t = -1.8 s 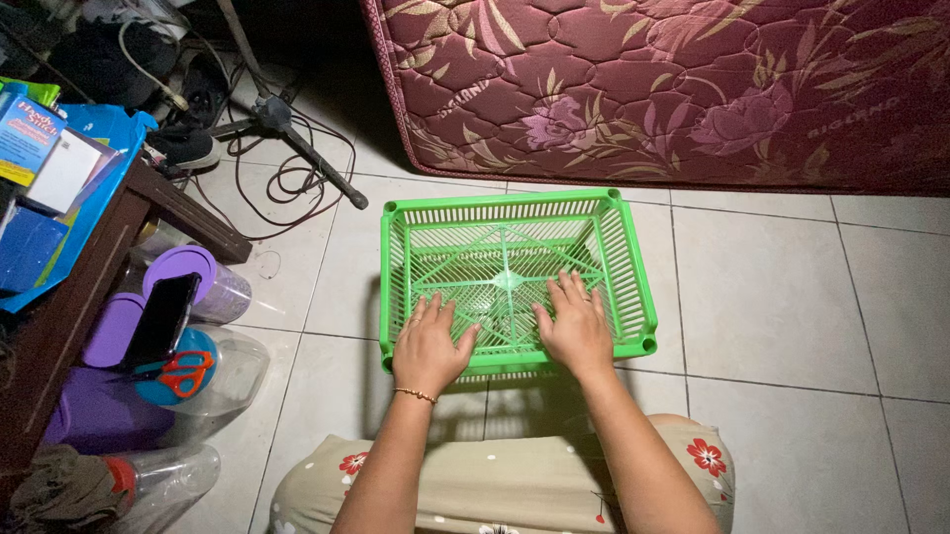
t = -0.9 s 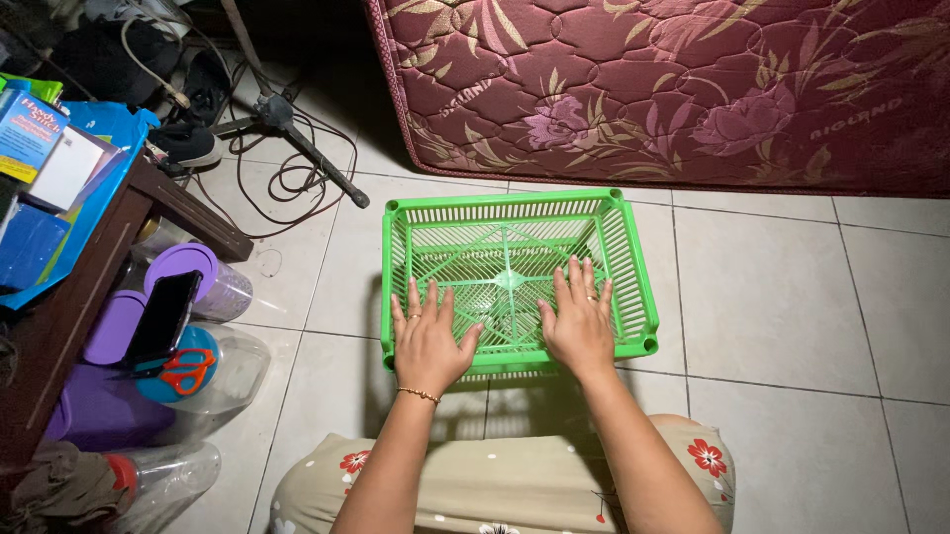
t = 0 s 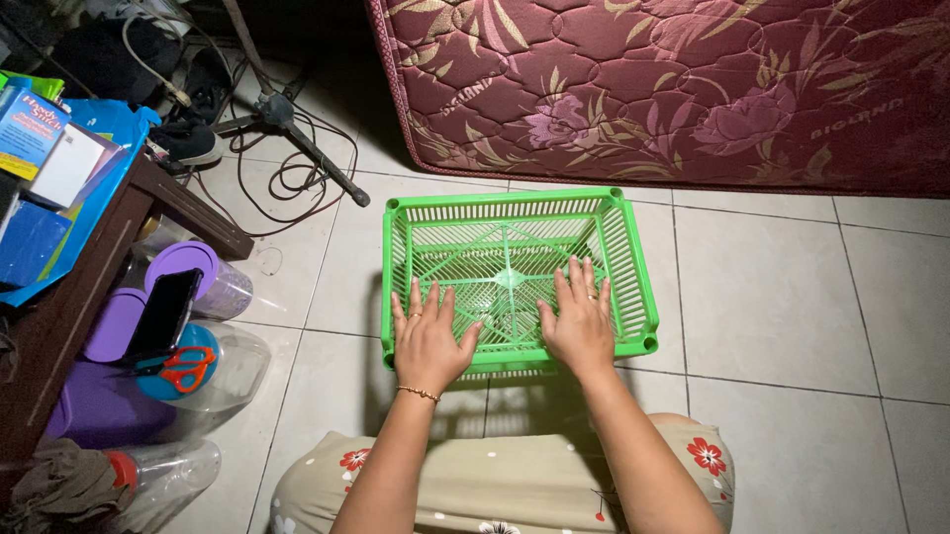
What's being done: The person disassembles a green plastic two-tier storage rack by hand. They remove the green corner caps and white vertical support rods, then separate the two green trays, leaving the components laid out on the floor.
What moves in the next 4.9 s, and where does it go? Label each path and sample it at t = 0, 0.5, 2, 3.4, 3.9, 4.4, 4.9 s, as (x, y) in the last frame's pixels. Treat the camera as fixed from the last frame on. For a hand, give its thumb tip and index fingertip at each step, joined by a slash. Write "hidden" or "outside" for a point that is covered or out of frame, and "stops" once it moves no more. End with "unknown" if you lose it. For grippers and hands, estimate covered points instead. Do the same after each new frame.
green two-tier plastic rack: (515, 280) (515, 280) (510, 268) (478, 295) (480, 293) (475, 284) (462, 284)
green corner cap: hidden hidden hidden (568, 366) (576, 363) (585, 359) (598, 354)
green corner cap: hidden hidden hidden (612, 344) (614, 343) (620, 282) (575, 185)
green corner cap: hidden hidden hidden (353, 377) (357, 375) (330, 308) (322, 212)
left hand: (478, 323)/(448, 289) (472, 320)/(465, 301) (410, 372)/(402, 368) (380, 387)/(374, 365) (407, 391)/(388, 382) (382, 409)/(373, 415) (356, 388)/(336, 382)
right hand: (541, 303)/(560, 270) (566, 300)/(566, 286) (612, 357)/(621, 338) (600, 332)/(598, 342) (557, 360)/(564, 349) (578, 380)/(591, 368) (586, 350)/(601, 344)

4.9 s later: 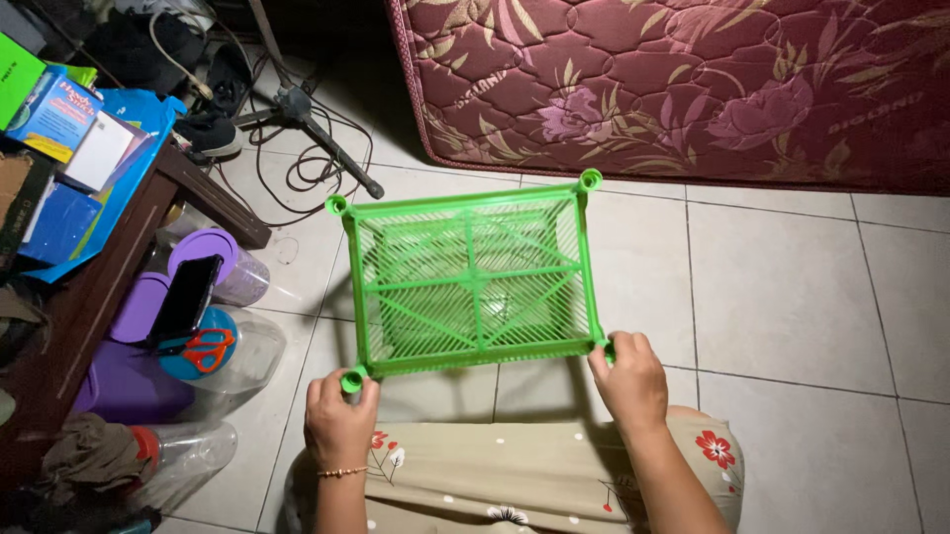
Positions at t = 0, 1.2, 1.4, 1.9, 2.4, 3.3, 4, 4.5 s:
green corner cap: (609, 352) (601, 336) (603, 334) (601, 335) (603, 333) (605, 331) (630, 307) (633, 318)
green corner cap: (589, 181) (567, 183) stops
left hand: (367, 379)/(348, 373) (509, 371)/(497, 335) (503, 368)/(498, 334) (498, 366)/(497, 334) stops
right hand: (597, 347)/(612, 342) (591, 348)/(595, 318) (590, 346)/(596, 321) (596, 356)/(599, 322) (600, 347)/(601, 323) (603, 345)/(603, 319) (634, 305)/(640, 291) (631, 317)/(637, 310)

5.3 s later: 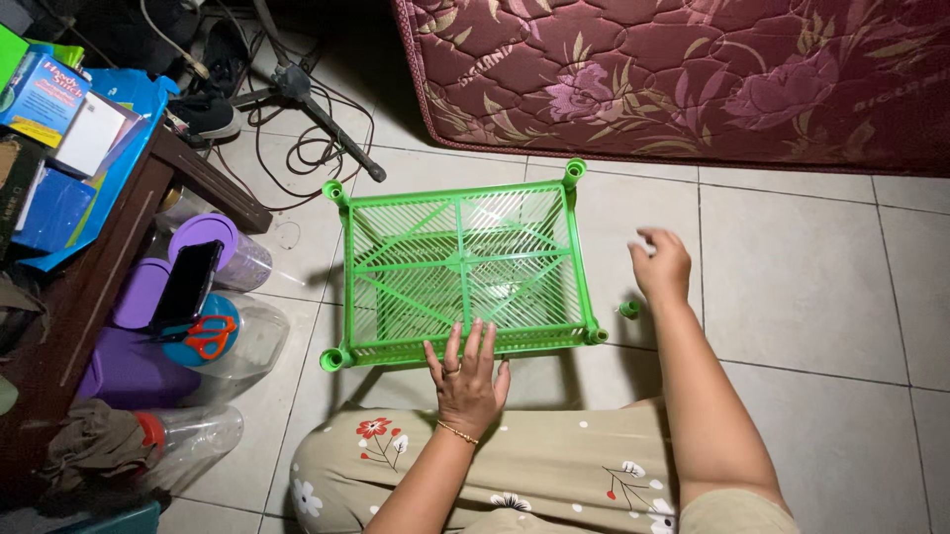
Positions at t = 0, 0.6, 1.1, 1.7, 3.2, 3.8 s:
right hand: (632, 245)/(640, 233) (564, 184)/(562, 159) (563, 183)/(565, 164) (559, 182)/(573, 167) (562, 185)/(573, 168) (558, 182)/(582, 170)

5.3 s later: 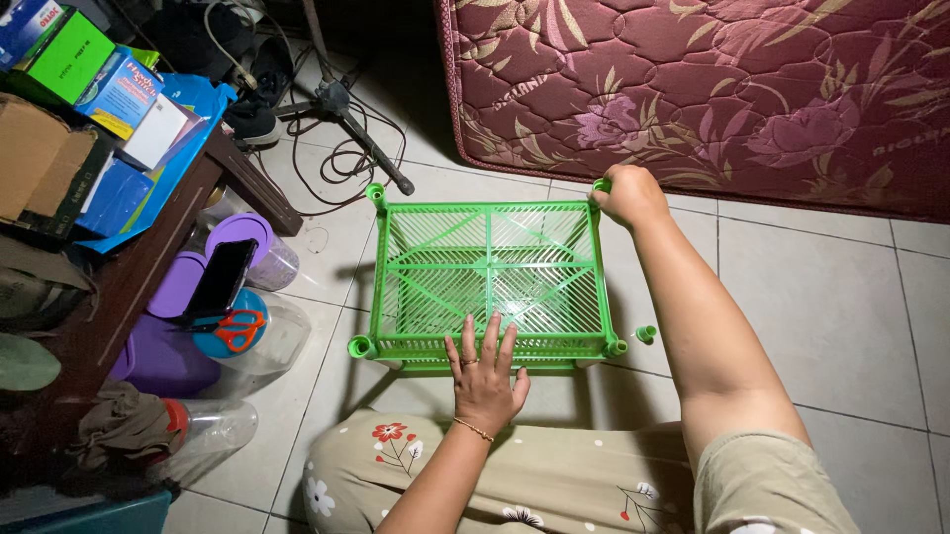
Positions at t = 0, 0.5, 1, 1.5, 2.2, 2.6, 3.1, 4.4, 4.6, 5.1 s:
green two-tier plastic rack: hidden (490, 284) (488, 283) (489, 265) (475, 257) stops
green corner cap: (601, 185) (602, 186) (604, 195) (633, 275) (561, 349) stops
green corner cap: (376, 193) (376, 193) (378, 189) (473, 128) (552, 135) stops
right hand: (592, 199)/(607, 184) (588, 201)/(610, 179) (595, 219)/(598, 187) (616, 290)/(631, 264) (556, 367)/(571, 337) (566, 364)/(567, 334) (563, 362)/(563, 335) (563, 361)/(573, 326) (561, 365)/(571, 321) (558, 362)/(560, 335)

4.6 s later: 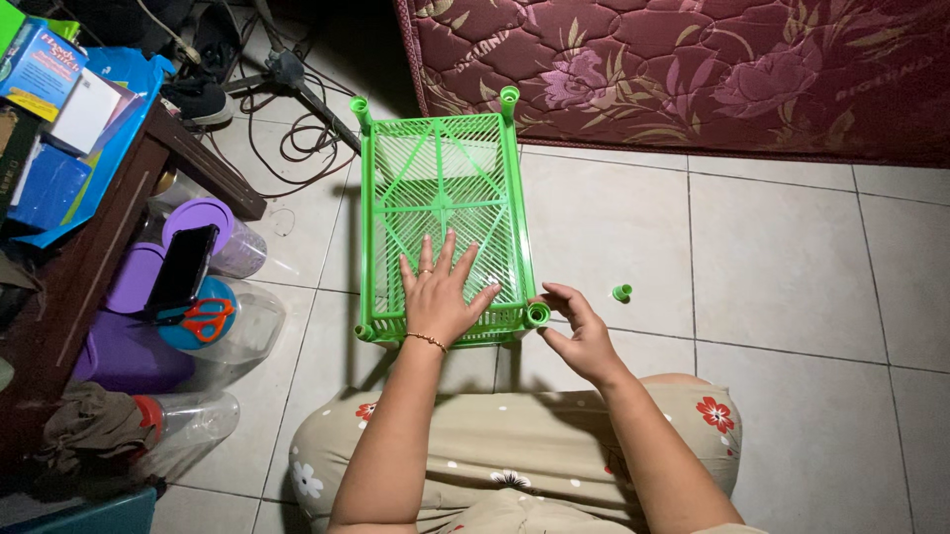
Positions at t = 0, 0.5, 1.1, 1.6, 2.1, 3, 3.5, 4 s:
green corner cap: (537, 313) (536, 311) (538, 310) (537, 311) (537, 311) (540, 309) (566, 286) (630, 308)
right hand: (540, 332)/(546, 287) (536, 329)/(535, 302) (528, 327)/(544, 300) (542, 328)/(536, 300) (533, 325)/(540, 302) (541, 326)/(541, 306) (564, 306)/(568, 287) (630, 315)/(642, 305)

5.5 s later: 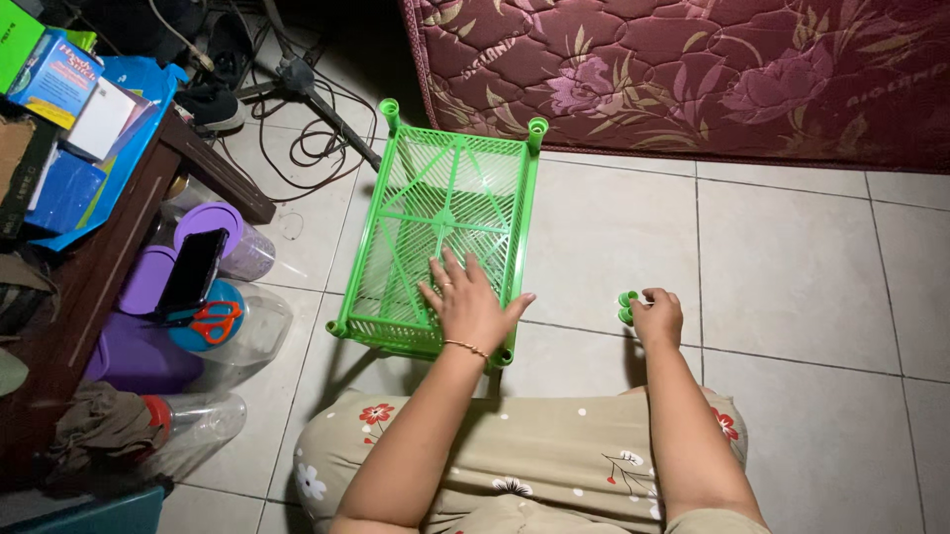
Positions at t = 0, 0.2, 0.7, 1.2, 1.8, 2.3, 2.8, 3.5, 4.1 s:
green two-tier plastic rack: (441, 242) (438, 242) (452, 258) (421, 245) stops
green corner cap: (537, 129) (540, 134) (601, 242) (554, 264) (558, 272) stops
left hand: (521, 300)/(462, 254) (507, 311)/(465, 257) (429, 343)/(440, 283) (483, 310)/(469, 259) (491, 308)/(478, 261) stops
right hand: (634, 303)/(645, 295) (634, 302)/(645, 294) (631, 291)/(637, 283) (569, 292)/(576, 267) (549, 289)/(553, 259) (547, 281)/(553, 260) (564, 289)/(559, 255) stops

